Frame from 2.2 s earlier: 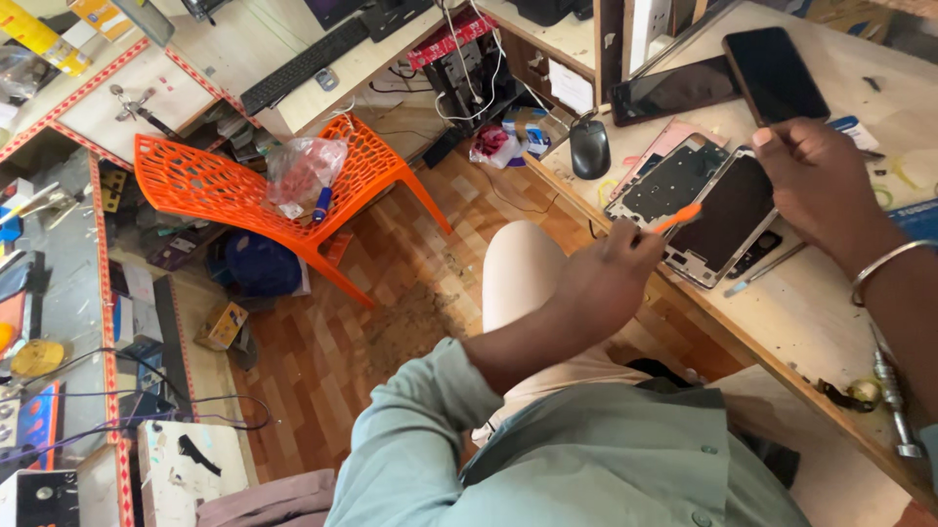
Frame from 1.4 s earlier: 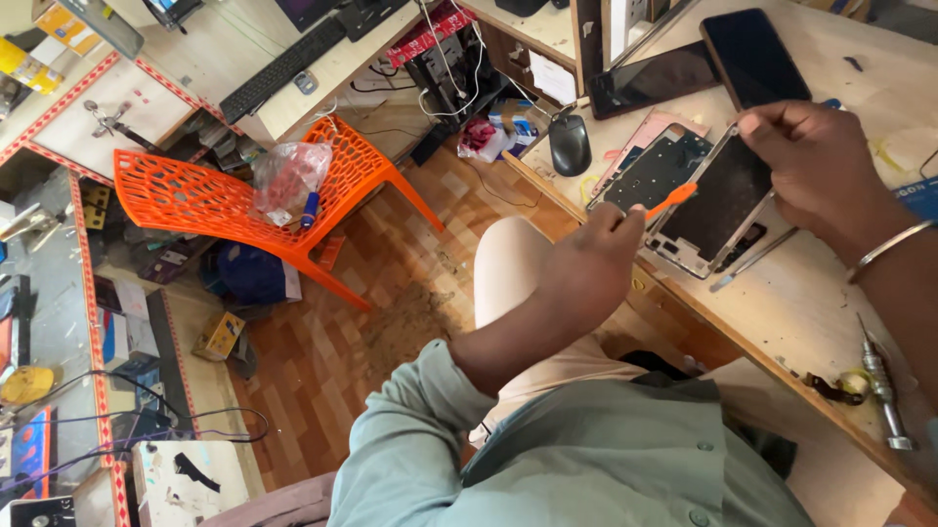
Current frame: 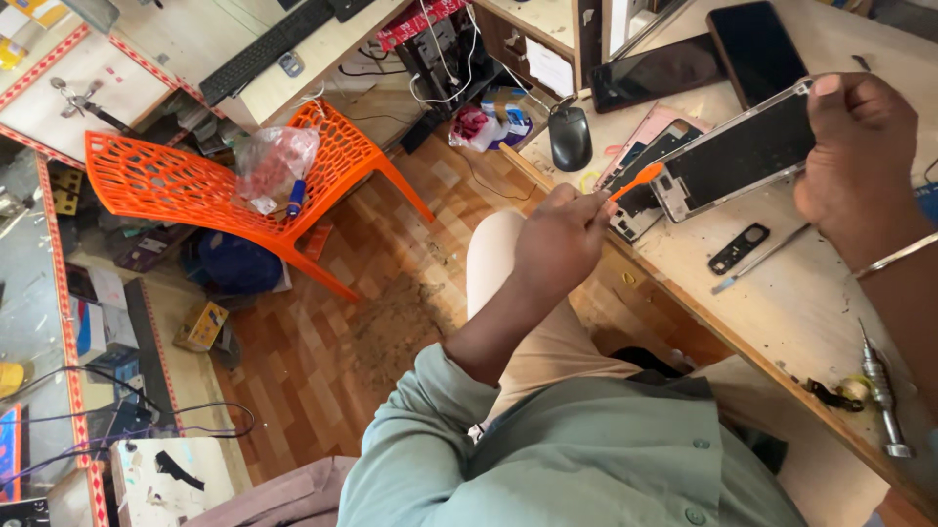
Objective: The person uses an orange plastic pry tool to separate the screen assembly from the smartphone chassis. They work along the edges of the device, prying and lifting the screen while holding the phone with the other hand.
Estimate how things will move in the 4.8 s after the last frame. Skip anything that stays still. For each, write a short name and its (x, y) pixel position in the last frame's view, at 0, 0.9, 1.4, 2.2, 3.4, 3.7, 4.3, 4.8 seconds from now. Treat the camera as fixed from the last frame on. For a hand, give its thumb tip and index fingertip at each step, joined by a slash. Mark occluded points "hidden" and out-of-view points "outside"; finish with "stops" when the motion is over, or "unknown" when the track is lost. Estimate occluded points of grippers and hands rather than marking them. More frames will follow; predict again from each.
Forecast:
orange toothbrush-like tool: (614, 196) (609, 188) (624, 190) (604, 185) (691, 147) (615, 171) (696, 139) (622, 161)
phone screen assembly with silver frame: (737, 152) (717, 162) (733, 154) (736, 144) (724, 161) (740, 135) (727, 158) (734, 135)
left hand: (613, 205)/(610, 192) (607, 197)/(601, 187) (621, 199)/(609, 191) (603, 194)/(593, 188) (683, 162)/(667, 154) (618, 181)/(603, 175) (690, 152)/(677, 145) (621, 170)/(608, 164)
right hand: (816, 89)/(803, 98) (794, 94)/(772, 114) (816, 86)/(795, 113) (828, 81)/(804, 115) (801, 86)/(773, 106) (831, 73)/(807, 107) (801, 87)/(771, 106) (828, 68)/(801, 100)

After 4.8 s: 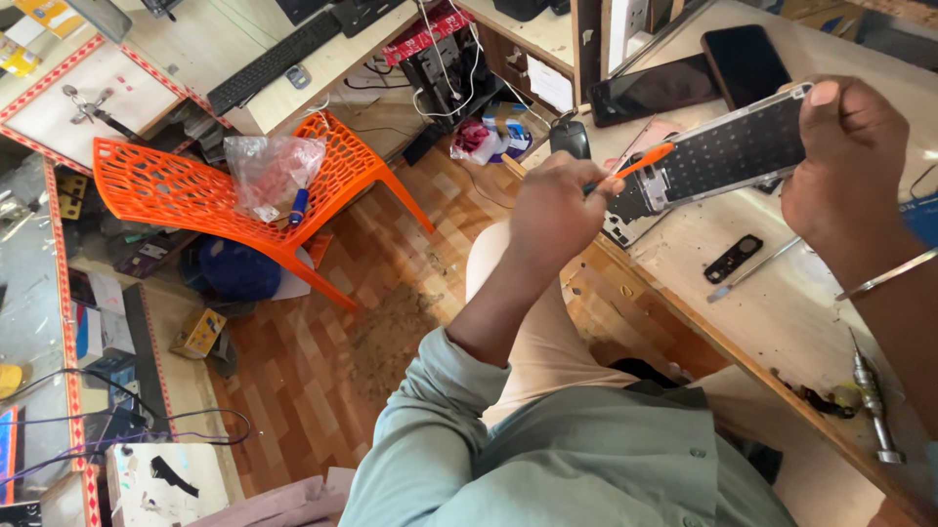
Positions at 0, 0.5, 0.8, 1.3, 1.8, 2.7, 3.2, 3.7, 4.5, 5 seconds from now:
orange toothbrush-like tool: (620, 174) (669, 165) (615, 178) (688, 155) (622, 175) (627, 167) (660, 154) (704, 143) (702, 148) (674, 156)
phone screen assembly with silver frame: (728, 151) (722, 169) (721, 156) (715, 175) (719, 157) (725, 152) (751, 140) (720, 175) (721, 178) (719, 168)
left hand: (619, 183)/(607, 177) (667, 178)/(628, 173) (620, 184)/(583, 184) (685, 170)/(645, 163) (625, 184)/(588, 182) (630, 174)/(592, 176) (658, 164)/(619, 164) (698, 153)/(663, 147) (697, 159)/(661, 155) (673, 162)/(636, 162)
right hand: (817, 89)/(792, 119) (805, 95)/(775, 114) (807, 98)/(782, 122) (794, 104)/(765, 120) (800, 103)/(772, 121) (814, 87)/(788, 117) (849, 72)/(822, 108) (796, 107)/(767, 126) (794, 111)/(770, 133) (795, 96)/(768, 125)

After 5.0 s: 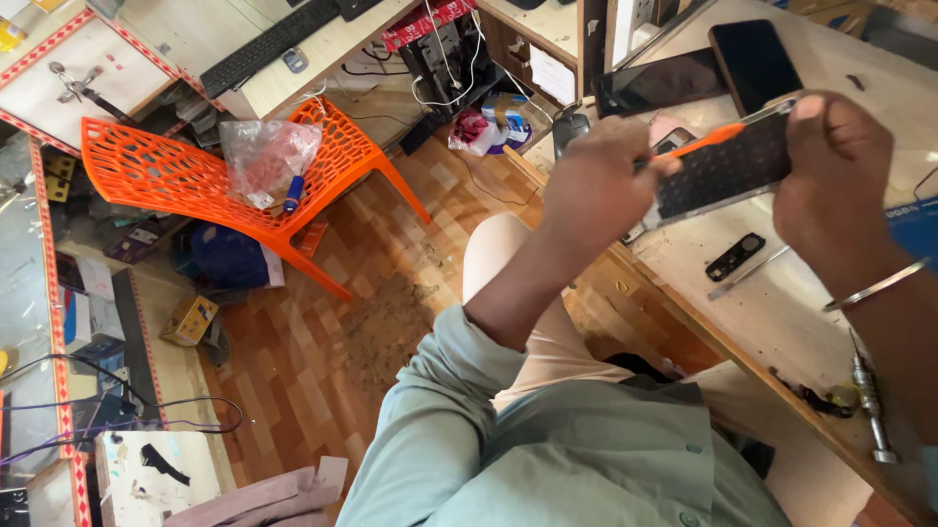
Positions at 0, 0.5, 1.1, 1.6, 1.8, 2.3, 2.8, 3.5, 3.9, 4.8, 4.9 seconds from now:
orange toothbrush-like tool: (680, 152) (642, 155) (652, 151) (625, 116) (671, 146) (686, 144) (688, 147) (658, 158) (691, 150) (716, 144) (682, 150)
phone screen assembly with silver frame: (724, 165) (752, 137) (761, 136) (726, 156) (711, 173) (714, 166) (704, 181) (729, 155) (726, 170) (732, 172) (736, 157)
left hand: (679, 159)/(641, 158) (646, 160)/(609, 164) (648, 161)/(613, 161) (620, 130)/(589, 136) (668, 160)/(635, 160) (683, 158)/(644, 156) (683, 164)/(648, 158) (662, 168)/(623, 161) (681, 165)/(653, 145) (709, 161)/(667, 153) (682, 162)/(641, 156)
right hand: (804, 94)/(775, 124) (856, 74)/(823, 116) (863, 77)/(838, 125) (816, 89)/(790, 122) (774, 114)/(753, 129) (790, 102)/(765, 127) (766, 112)/(745, 126) (815, 86)/(790, 111) (812, 96)/(784, 132) (813, 100)/(786, 126) (831, 89)/(805, 122)

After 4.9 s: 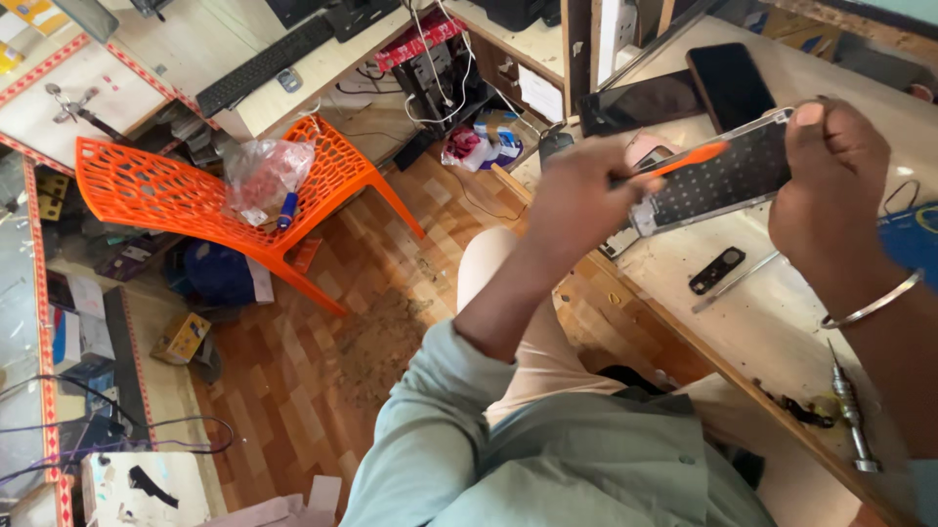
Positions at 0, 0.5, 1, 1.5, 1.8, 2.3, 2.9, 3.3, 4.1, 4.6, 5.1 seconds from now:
orange toothbrush-like tool: (664, 170) (683, 166) (694, 173) (667, 176) (640, 182) (666, 174) (660, 172) (691, 158) (633, 178) (640, 173) (649, 170)
phone screen assembly with silver frame: (715, 176) (710, 188) (706, 197) (697, 192) (712, 176) (708, 184) (710, 179) (695, 194) (719, 170) (733, 161) (736, 160)
left hand: (663, 181)/(625, 175) (677, 180)/(639, 172) (687, 190)/(651, 176) (661, 192)/(626, 183) (639, 193)/(601, 188) (663, 184)/(630, 171) (658, 184)/(622, 174) (680, 177)/(641, 162) (634, 190)/(599, 183) (645, 186)/(609, 178) (649, 181)/(615, 173)
right hand: (801, 113)/(778, 143) (789, 116)/(764, 132) (774, 130)/(751, 148) (770, 127)/(746, 152) (792, 112)/(771, 145) (781, 116)/(760, 151) (790, 112)/(762, 138) (765, 123)/(742, 150) (806, 112)/(783, 140) (822, 97)/(798, 132) (835, 93)/(813, 143)

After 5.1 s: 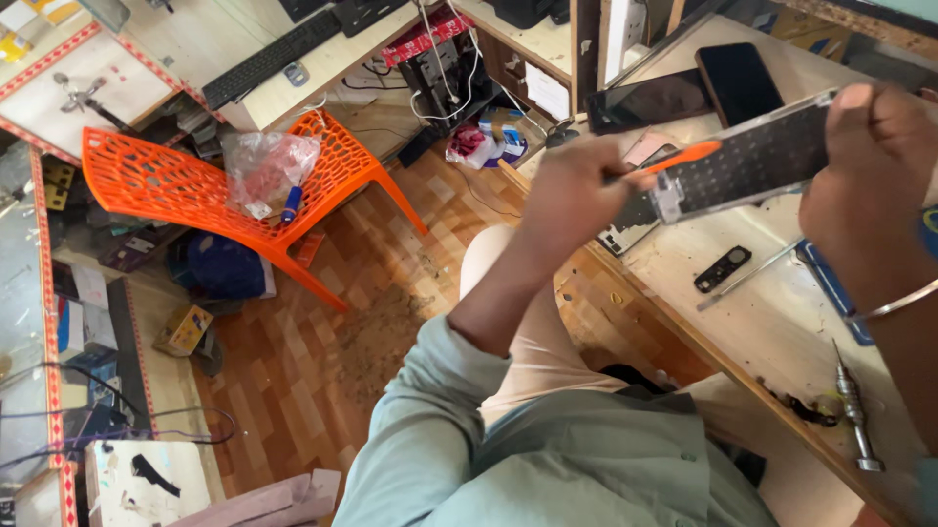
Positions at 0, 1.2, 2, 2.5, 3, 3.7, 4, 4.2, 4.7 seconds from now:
orange toothbrush-like tool: (655, 168) (637, 175) (699, 157) (698, 159) (701, 153) (659, 168) (614, 191) (607, 194) (607, 208)
phone screen assembly with silver frame: (743, 160) (733, 163) (712, 188) (702, 194) (704, 190) (731, 166) (711, 175) (702, 179) (702, 190)
left hand: (655, 180)/(620, 171) (637, 186)/(602, 183) (686, 175)/(649, 163) (686, 178)/(647, 164) (692, 171)/(652, 157) (654, 183)/(619, 175) (612, 199)/(585, 199) (606, 202)/(586, 201) (596, 221)/(596, 213)
right hand: (845, 93)/(822, 143) (835, 103)/(808, 138) (793, 124)/(769, 150) (781, 132)/(755, 159) (786, 128)/(754, 154) (827, 103)/(805, 136) (784, 123)/(771, 137) (756, 152)/(756, 134) (753, 169)/(754, 147)

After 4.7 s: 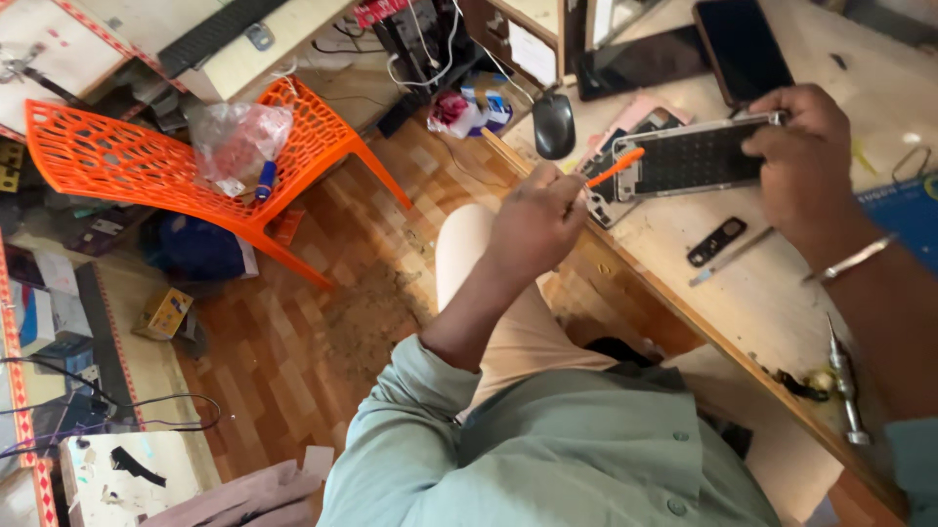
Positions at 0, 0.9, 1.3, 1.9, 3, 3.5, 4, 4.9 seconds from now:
orange toothbrush-like tool: (596, 180) (642, 165) (570, 189) (564, 181) (589, 181) (649, 156) (619, 181) (601, 145)
phone screen assembly with silver frame: (695, 158) (695, 168) (679, 177) (671, 174) (676, 180) (727, 134) (722, 129) (698, 142)
left hand: (585, 195)/(585, 186) (635, 176)/(609, 181) (565, 205)/(509, 223) (561, 196)/(497, 218) (569, 226)/(574, 247) (638, 179)/(648, 207) (609, 199)/(604, 225) (598, 176)/(588, 199)
right hand: (748, 136)/(749, 112) (762, 114)/(761, 128) (743, 120)/(745, 133) (740, 123)/(744, 134) (728, 114)/(746, 127) (800, 68)/(804, 95) (785, 71)/(802, 98) (774, 84)/(774, 126)

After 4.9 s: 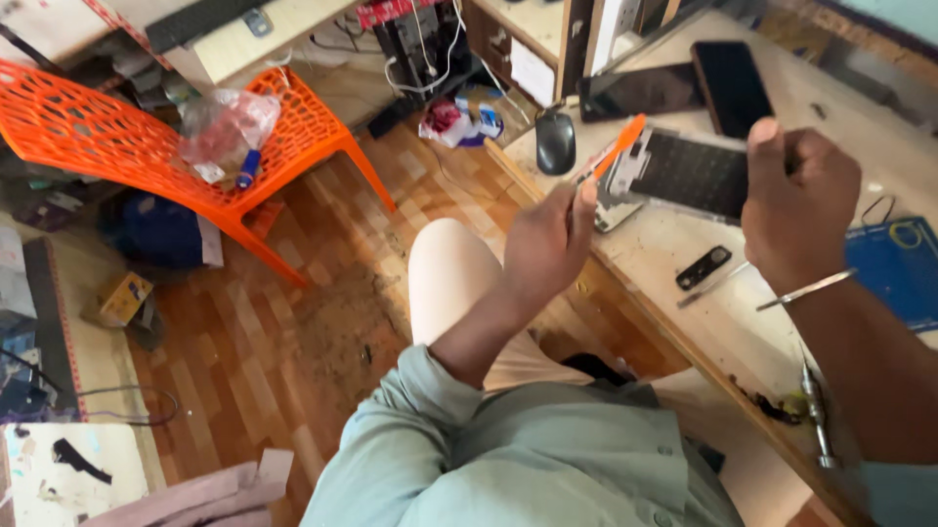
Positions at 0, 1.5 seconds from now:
orange toothbrush-like tool: (601, 167) (617, 196)
right hand: (762, 127)/(758, 166) (780, 121)/(775, 170)

